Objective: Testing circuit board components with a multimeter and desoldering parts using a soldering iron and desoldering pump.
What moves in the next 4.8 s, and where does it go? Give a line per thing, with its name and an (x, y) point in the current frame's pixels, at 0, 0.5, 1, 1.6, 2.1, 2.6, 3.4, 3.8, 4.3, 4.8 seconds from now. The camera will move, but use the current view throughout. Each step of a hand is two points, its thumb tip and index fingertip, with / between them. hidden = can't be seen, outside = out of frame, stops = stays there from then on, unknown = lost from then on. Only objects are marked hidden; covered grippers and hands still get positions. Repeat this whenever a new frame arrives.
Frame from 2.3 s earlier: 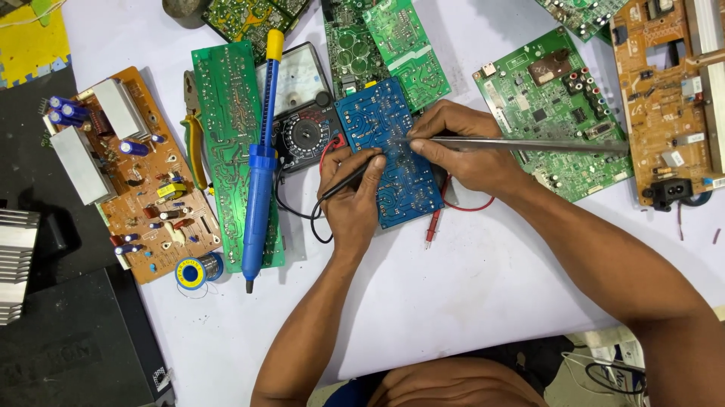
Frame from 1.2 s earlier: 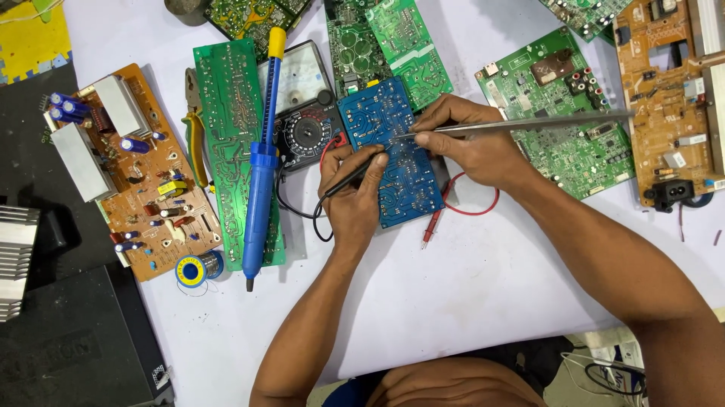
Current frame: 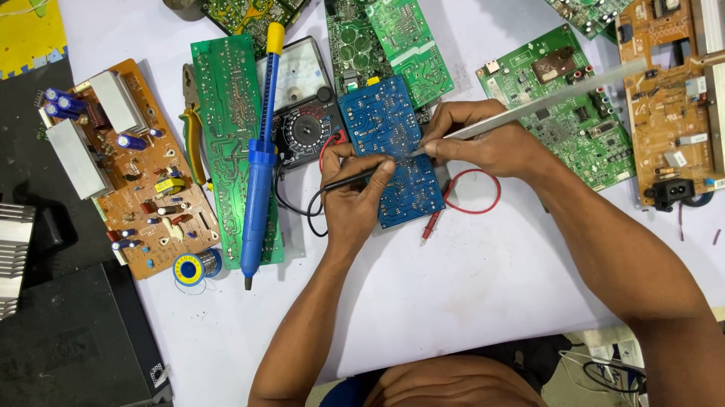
long metal tweezers: (528, 109) (527, 105) (531, 109) (524, 120) (526, 122) (522, 110) (530, 107) (525, 112) (519, 130) (519, 135)
left hand: (388, 163)/(388, 158) (394, 168)/(392, 163) (389, 165)/(389, 163) (381, 162)/(384, 163) (388, 164)/(387, 162) (389, 171)/(388, 174) (389, 167)/(389, 168) (384, 161)/(384, 155) (380, 155)/(377, 148) (388, 157)/(379, 144)
right hand: (426, 152)/(429, 148) (426, 155)/(433, 152) (427, 150)/(430, 147) (424, 148)/(425, 141) (424, 127)/(427, 115) (431, 164)/(432, 158) (427, 139)/(428, 134) (423, 146)/(426, 140) (420, 130)/(423, 126) (421, 125)/(422, 119)

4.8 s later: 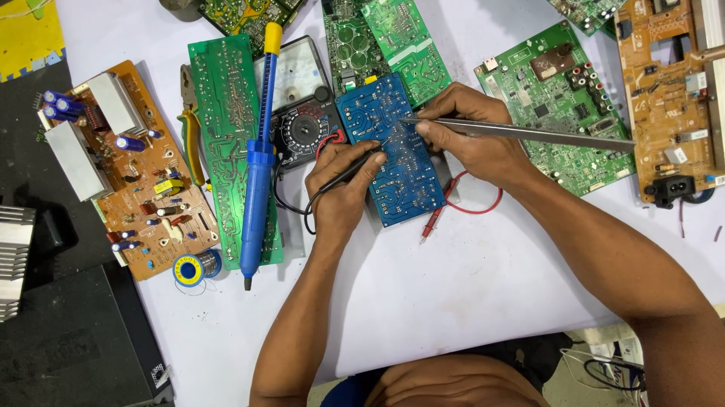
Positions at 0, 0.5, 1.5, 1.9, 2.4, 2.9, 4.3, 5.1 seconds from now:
long metal tweezers: (518, 132) (499, 154) (513, 132) (506, 145) (522, 129) (507, 183) (529, 142) (529, 139)
left hand: (386, 156)/(377, 143) (376, 145)/(367, 133) (385, 155)/(381, 146) (382, 154)/(379, 142) (381, 153)/(378, 145) (386, 157)/(379, 150) (388, 163)/(385, 154) (393, 166)/(391, 157)
right hand: (419, 124)/(420, 118) (403, 151)/(403, 140) (416, 137)/(416, 132) (410, 144)/(410, 137) (421, 143)/(419, 139) (410, 162)/(414, 157) (429, 154)/(430, 148) (432, 160)/(433, 155)

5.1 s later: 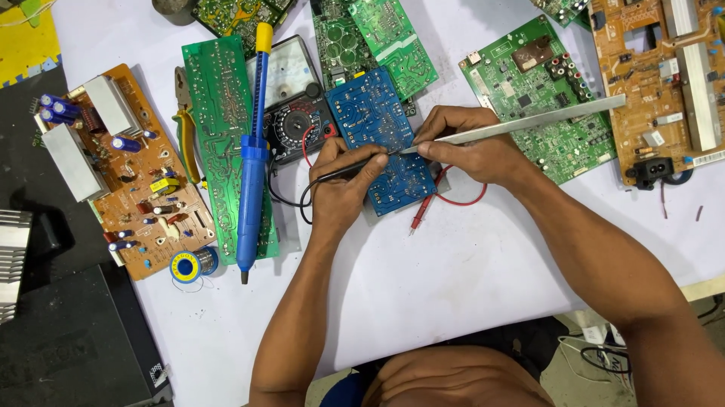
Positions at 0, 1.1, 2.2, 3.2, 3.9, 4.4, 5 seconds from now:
right hand: (420, 149)/(421, 145) (420, 154)/(423, 150) (421, 142)/(421, 133) (419, 149)/(417, 141) (415, 147)/(414, 142) (416, 138)/(416, 131) (418, 137)/(417, 128)

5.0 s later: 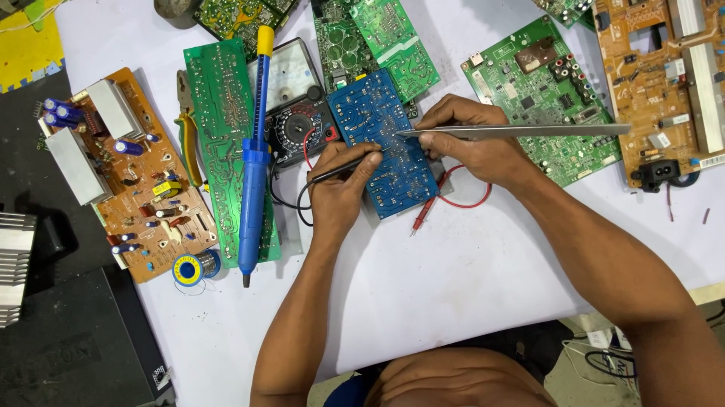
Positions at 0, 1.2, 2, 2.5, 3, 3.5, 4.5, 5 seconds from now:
long metal tweezers: (513, 131) (480, 154) (493, 146) (491, 150) (500, 146) (496, 147) (512, 134) (524, 119)
right hand: (420, 139)/(419, 130) (410, 152)/(410, 136) (411, 140)/(407, 128) (411, 137)/(409, 127) (413, 146)/(411, 138) (409, 150)/(407, 140) (421, 136)/(420, 130) (428, 142)/(429, 140)

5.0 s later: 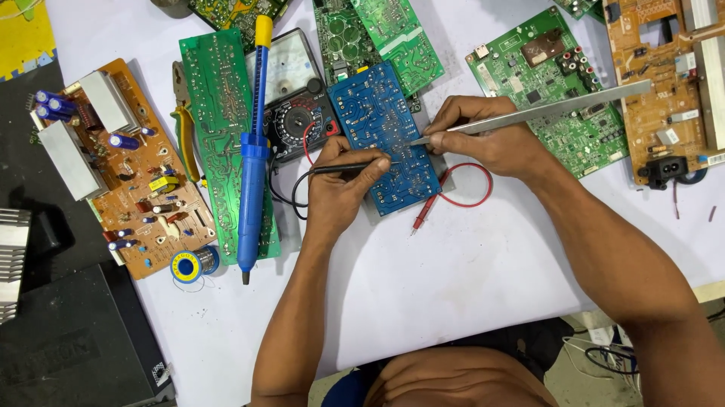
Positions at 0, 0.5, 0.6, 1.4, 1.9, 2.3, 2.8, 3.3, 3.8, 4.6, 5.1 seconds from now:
long metal tweezers: (530, 114) (531, 105) (530, 103) (524, 115) (518, 124) (505, 132) (509, 122) (509, 120) (514, 126) stops
black multimeter probe: (343, 167) (345, 167) (341, 166) (343, 164) (344, 163) (339, 161) (336, 160) (347, 159) (340, 160) (335, 160) (330, 158)
left hand: (385, 160)/(382, 154) (386, 158)/(385, 151) (383, 153)/(381, 145) (379, 146)/(375, 136) (382, 144)/(374, 133) (376, 138)/(372, 128) (374, 137)/(371, 126) (382, 136)/(376, 122) (373, 139)/(373, 127) (371, 138)/(371, 128) (365, 142)/(368, 135)
right hand: (431, 138)/(432, 135) (433, 150)/(438, 147) (432, 147)/(436, 144) (425, 134)/(428, 130) (419, 134)/(421, 127) (411, 128)/(411, 115) (412, 131)/(412, 125) (416, 122)/(415, 115) (419, 124)/(418, 117) (417, 142)/(414, 134) (419, 128)/(417, 122)

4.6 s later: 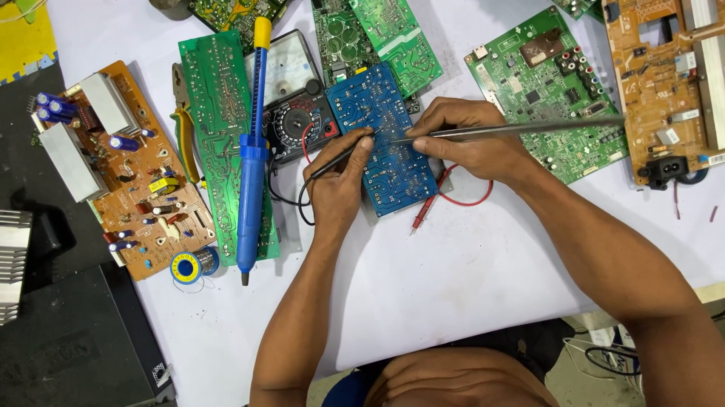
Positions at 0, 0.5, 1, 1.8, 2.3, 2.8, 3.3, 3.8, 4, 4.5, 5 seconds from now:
long metal tweezers: (509, 129) (509, 130) (472, 106) (438, 86) stops
red multimeter probe: (424, 209) (424, 209) (424, 209) (437, 228) (432, 67) (417, 136) (415, 138) (421, 134) (419, 136) (414, 132) (403, 128)
left hand: (368, 140)/(369, 130) (364, 144)/(366, 137) (362, 144)/(364, 135) (362, 141)/(366, 135) (362, 141)/(366, 135) (364, 144)/(368, 140) (363, 142)/(366, 135) (362, 141)/(362, 133) (356, 141)/(359, 134) (350, 135)/(353, 129) (346, 139)/(348, 131)
right hand: (415, 143)/(412, 135) (417, 130)/(415, 123) (471, 121)/(505, 110) (440, 227)/(437, 217) (462, 113)/(416, 44) (399, 142)/(397, 134) (398, 140)/(397, 135) (401, 138)/(403, 132) (399, 140)/(403, 136) (394, 132)/(396, 127) (390, 129)/(385, 119)

